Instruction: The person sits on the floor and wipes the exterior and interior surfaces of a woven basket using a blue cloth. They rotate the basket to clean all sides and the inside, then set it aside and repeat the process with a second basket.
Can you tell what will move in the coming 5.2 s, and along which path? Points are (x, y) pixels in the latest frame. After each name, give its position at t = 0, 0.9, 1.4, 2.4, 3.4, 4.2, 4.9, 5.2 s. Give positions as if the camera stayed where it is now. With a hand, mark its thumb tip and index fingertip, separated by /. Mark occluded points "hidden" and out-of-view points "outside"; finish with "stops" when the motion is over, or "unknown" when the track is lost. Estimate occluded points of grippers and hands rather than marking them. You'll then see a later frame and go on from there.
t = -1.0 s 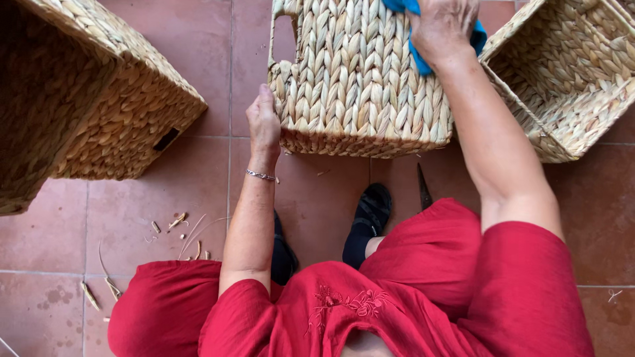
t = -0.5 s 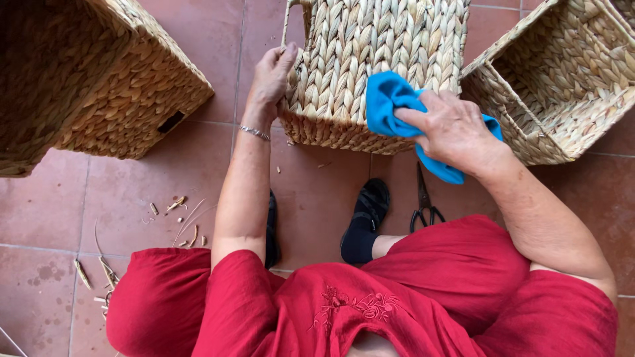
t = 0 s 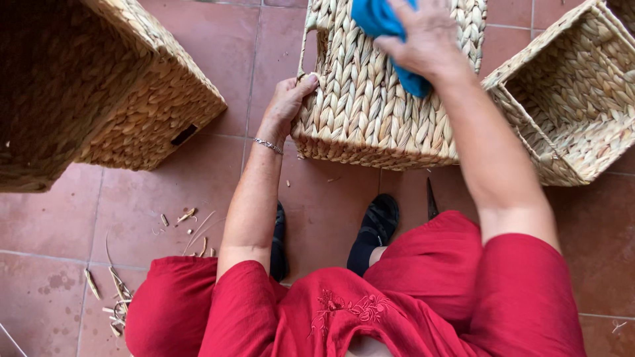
woven basket: (389, 84) (381, 80) (384, 79) (385, 76) (407, 59) (399, 64) stops
blue cloth: (387, 32) (443, 88) (475, 60) (501, 135) (500, 126) (416, 131) (420, 154) (420, 30)
left hand: (313, 77)/(319, 85) (306, 70)/(314, 77) (306, 68)/(313, 76) (309, 9)/(320, 24) (325, 93)/(338, 104) (332, 106)/(340, 102) (326, 99)/(344, 95) (338, 99)/(350, 96)
right hand: (381, 46)/(387, 6) (459, 108)/(447, 97) (472, 51)/(475, 39) (490, 134)/(493, 113) (503, 107)/(506, 92) (429, 151)/(412, 134) (434, 162)/(416, 144) (421, 18)/outside

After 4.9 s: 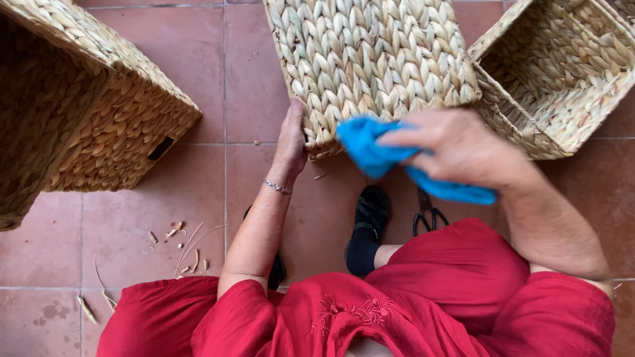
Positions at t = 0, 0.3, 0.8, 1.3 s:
woven basket: (369, 58) (368, 57) (376, 50) (385, 66)
blue cloth: (387, 151) (374, 22) (318, 26) (404, 168)
left hand: (292, 100)/(312, 93) (304, 99)/(319, 94) (292, 98)/(316, 96) (306, 95)/(321, 88)
right hand: (402, 157)/(381, 140) (374, 9)/outside (343, 54)/(320, 36) (437, 165)/(402, 157)

